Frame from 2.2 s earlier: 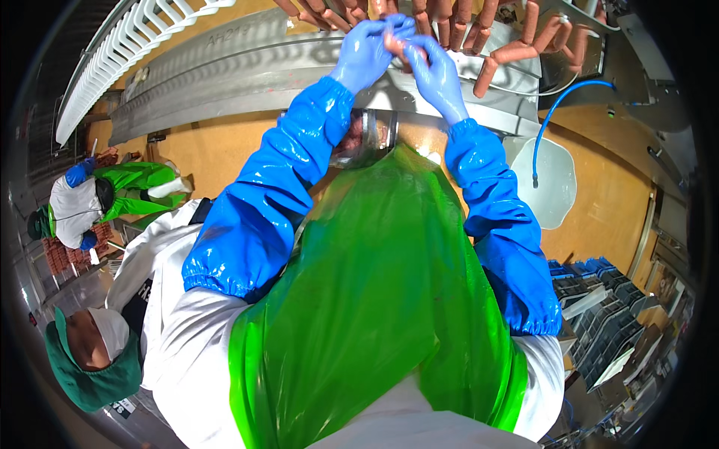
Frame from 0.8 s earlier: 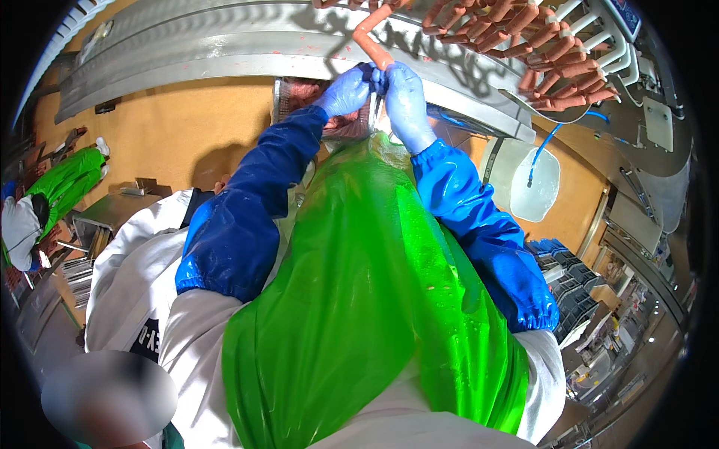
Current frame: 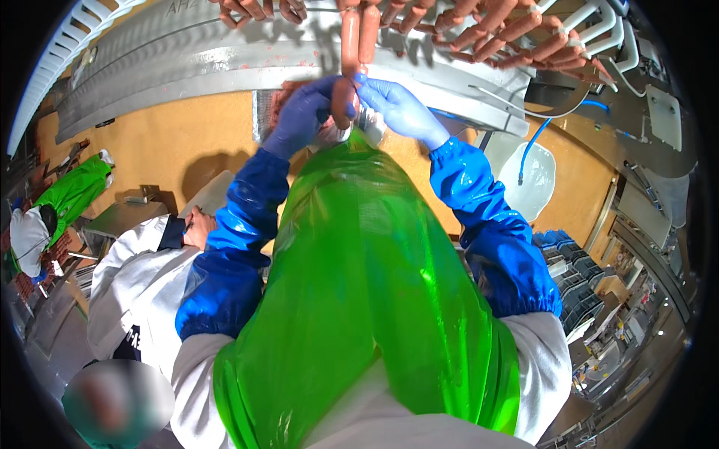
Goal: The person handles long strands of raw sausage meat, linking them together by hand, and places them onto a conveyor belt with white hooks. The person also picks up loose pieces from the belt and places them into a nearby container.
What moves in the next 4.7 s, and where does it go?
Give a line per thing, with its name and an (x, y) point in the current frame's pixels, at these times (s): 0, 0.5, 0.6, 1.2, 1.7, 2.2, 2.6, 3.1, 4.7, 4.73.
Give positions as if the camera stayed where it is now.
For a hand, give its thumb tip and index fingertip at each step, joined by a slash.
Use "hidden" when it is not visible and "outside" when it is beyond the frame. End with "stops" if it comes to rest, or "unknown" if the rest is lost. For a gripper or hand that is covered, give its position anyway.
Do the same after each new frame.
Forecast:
strand of linked sausages: (351, 51) (317, 16) (311, 15) outside (237, 70) (232, 55) (217, 66) (205, 59) (183, 59) (183, 59)
left hand: (331, 90)/(345, 86) (309, 52)/(319, 48) (300, 43)/(309, 43) outside (231, 96)/(241, 89) (200, 32)/(221, 31) (184, 13)/(187, 32) (167, 20)/(171, 36) (130, 43)/(129, 44) (131, 42)/(129, 43)
right hand: (359, 85)/(361, 101) (312, 50)/(314, 60) (315, 55)/(313, 68) (292, 76)/(299, 79) (234, 67)/(235, 64) (216, 70)/(212, 80) (201, 76)/(195, 95) (189, 72)/(192, 89) (165, 67)/(168, 91) (166, 67)/(170, 92)

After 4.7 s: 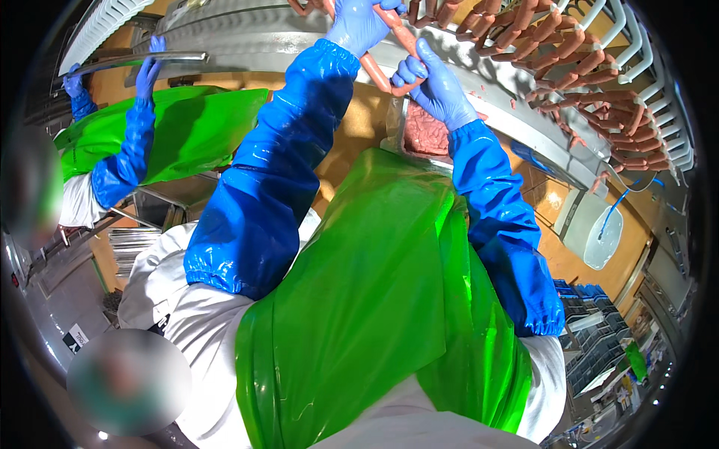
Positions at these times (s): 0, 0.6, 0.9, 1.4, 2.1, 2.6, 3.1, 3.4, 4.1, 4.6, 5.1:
strand of linked sausages: (404, 39) (389, 30) outside outside hidden hidden hidden hidden hidden hidden hidden
strand of linked sausages: hidden hidden (556, 60) (551, 72) (564, 121) (554, 121) (509, 103) (524, 108) (516, 62) (511, 64) (494, 8)
left hand: outside outside (358, 46)/(364, 48) (555, 84)/(546, 82) (591, 88)/(599, 88) (550, 116)/(551, 119) (502, 75)/(505, 82) (513, 133)/(507, 150) (495, 85)/(494, 64) (479, 87)/(482, 116) (564, 24)/(560, 32)
right hand: (421, 42)/(417, 70) (402, 44)/(389, 55) (509, 69)/(513, 63) (516, 106)/(513, 101) (553, 152)/(540, 142) (534, 177)/(527, 175) (535, 210)/(531, 223) (528, 114)/(509, 97) (496, 81)/(494, 66) (471, 76)/(466, 58) (471, 53)/(461, 67)

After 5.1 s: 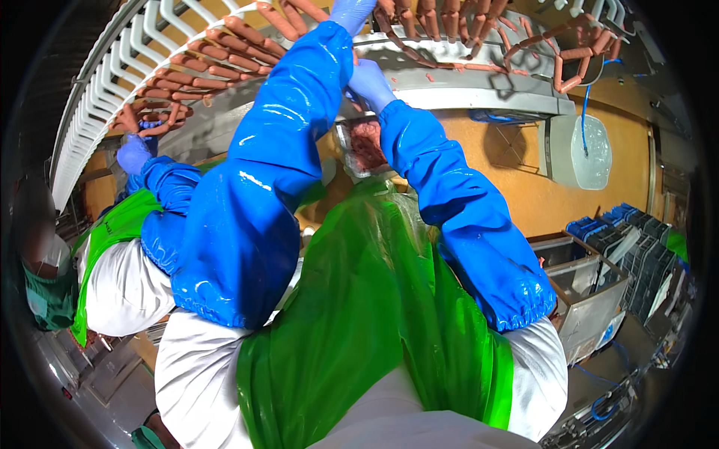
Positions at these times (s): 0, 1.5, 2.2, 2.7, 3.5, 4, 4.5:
strand of linked sausages: (320, 17) (305, 26) (315, 29) (312, 58) (212, 111) (175, 108) (190, 89)
left hand: outside (299, 22)/(298, 33) (291, 8)/(307, 12) (294, 41)/(324, 32) (229, 74)/(237, 71) (219, 72)/(224, 75) (215, 72)/(221, 75)
right hand: (337, 64)/(343, 80) (318, 25)/(325, 20) (318, 69)/(310, 57) (357, 91)/(352, 97) (530, 107)/(524, 103) (616, 83)/(614, 80) (591, 176)/(589, 173)

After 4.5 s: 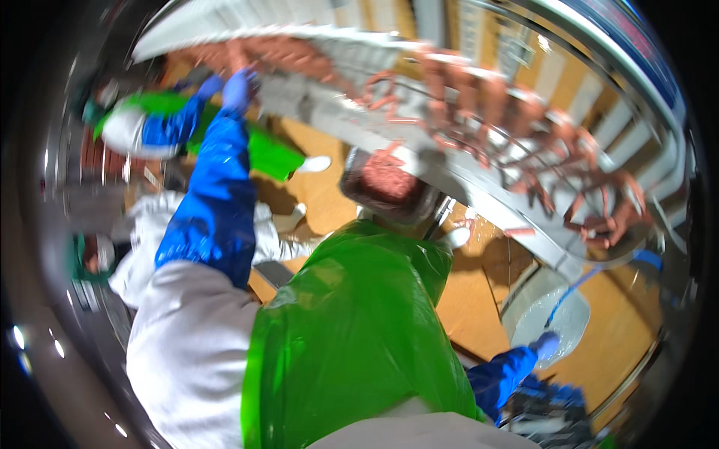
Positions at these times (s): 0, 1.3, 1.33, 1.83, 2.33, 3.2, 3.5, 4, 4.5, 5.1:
strand of linked sausages: (238, 62) hidden hidden (158, 87) (177, 82) (136, 92) stops
short strand of linked sausages: hidden hidden hidden (228, 85) (228, 85) (228, 85) (207, 67) (186, 96) (182, 86) (189, 86)
left hand: (249, 67)/(251, 72) (154, 103)/(153, 82) (158, 102)/(160, 83) (197, 118)/(203, 118) (220, 113)/(222, 110) (212, 80)/(223, 68) (197, 85)/(202, 80) (178, 84)/(183, 93) (178, 89)/(183, 89) (155, 81)/(162, 75)
right hand: (557, 336)/(558, 332) (149, 102)/(156, 101) (152, 102)/(160, 101) (191, 118)/(200, 122) (204, 130)/(213, 134) (160, 130)/(162, 140) (134, 95)/(143, 101) (187, 92)/(191, 92) (178, 87)/(187, 93) (186, 107)/(193, 102)

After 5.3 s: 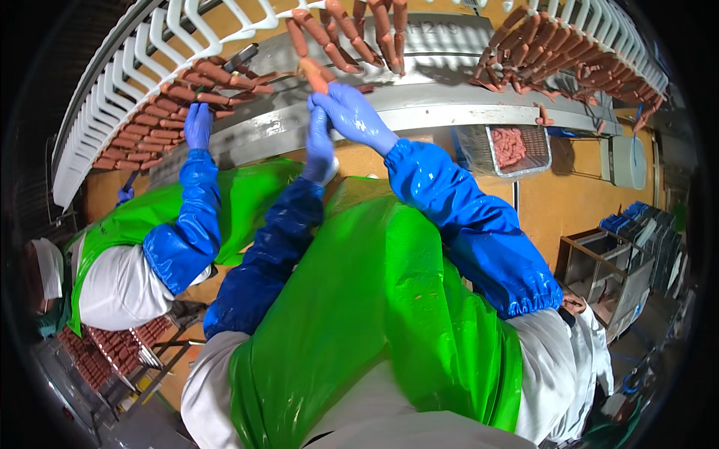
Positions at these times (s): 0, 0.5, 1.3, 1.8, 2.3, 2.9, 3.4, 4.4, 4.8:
short strand of linked sausages: (312, 70) (261, 43) (370, 82) (371, 79) (347, 97) (324, 82) (293, 75) (293, 91) (284, 100)
sausage end piece: hidden hidden hidden hidden hidden hidden hidden (324, 133) (313, 172)
left hand: (326, 106)/(327, 95) (236, 23)/(242, 29) (362, 61)/(359, 71) (373, 52)/(391, 49) (333, 58)/(326, 44) (335, 108)/(341, 99) (307, 100)/(297, 96) (308, 115)/(295, 91) (294, 141)/(304, 144)
right hand: (316, 100)/(317, 108) (378, 35)/(395, 24) (410, 105)/(386, 128) (384, 118)/(392, 98) (364, 136)/(359, 140) (357, 112)/(356, 109) (308, 94)/(295, 90) (301, 104)/(303, 124) (289, 137)/(304, 137)

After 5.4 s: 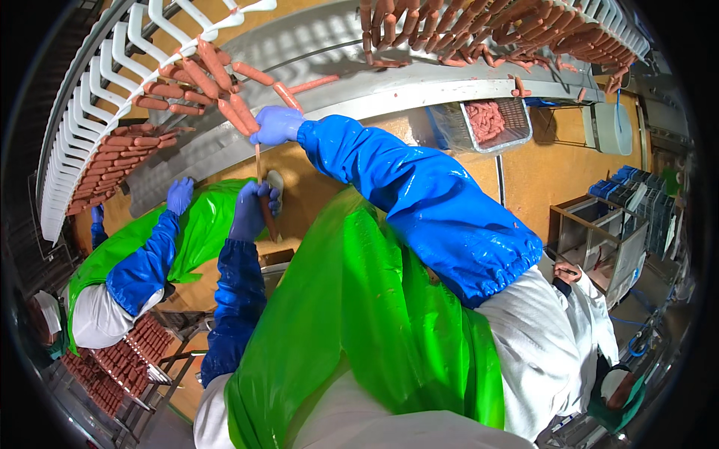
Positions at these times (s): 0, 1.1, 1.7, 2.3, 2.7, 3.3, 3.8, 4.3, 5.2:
short strand of linked sausages: (234, 107) (254, 77) (258, 79) (226, 62) (226, 62) hidden hidden hidden hidden
strand of linked sausages: hidden hidden (371, 40) (371, 40) (390, 46) (404, 70) (439, 90) (429, 87) (428, 100)
left hand: (258, 180)/(262, 192) (298, 138)/(288, 128) (285, 104)/(287, 108) (352, 18)/(345, 12) (381, 26)/(389, 31) (385, 21)/(408, 19) (438, 75)/(443, 76) (432, 67)/(438, 57) (424, 93)/(428, 94)
right hand: (253, 142)/(263, 137) (268, 110)/(274, 103) (291, 96)/(285, 103) (414, 126)/(413, 136) (436, 62)/(418, 69) (434, 117)/(430, 120) (460, 125)/(455, 118) (458, 131)/(447, 133) (466, 144)/(462, 145)

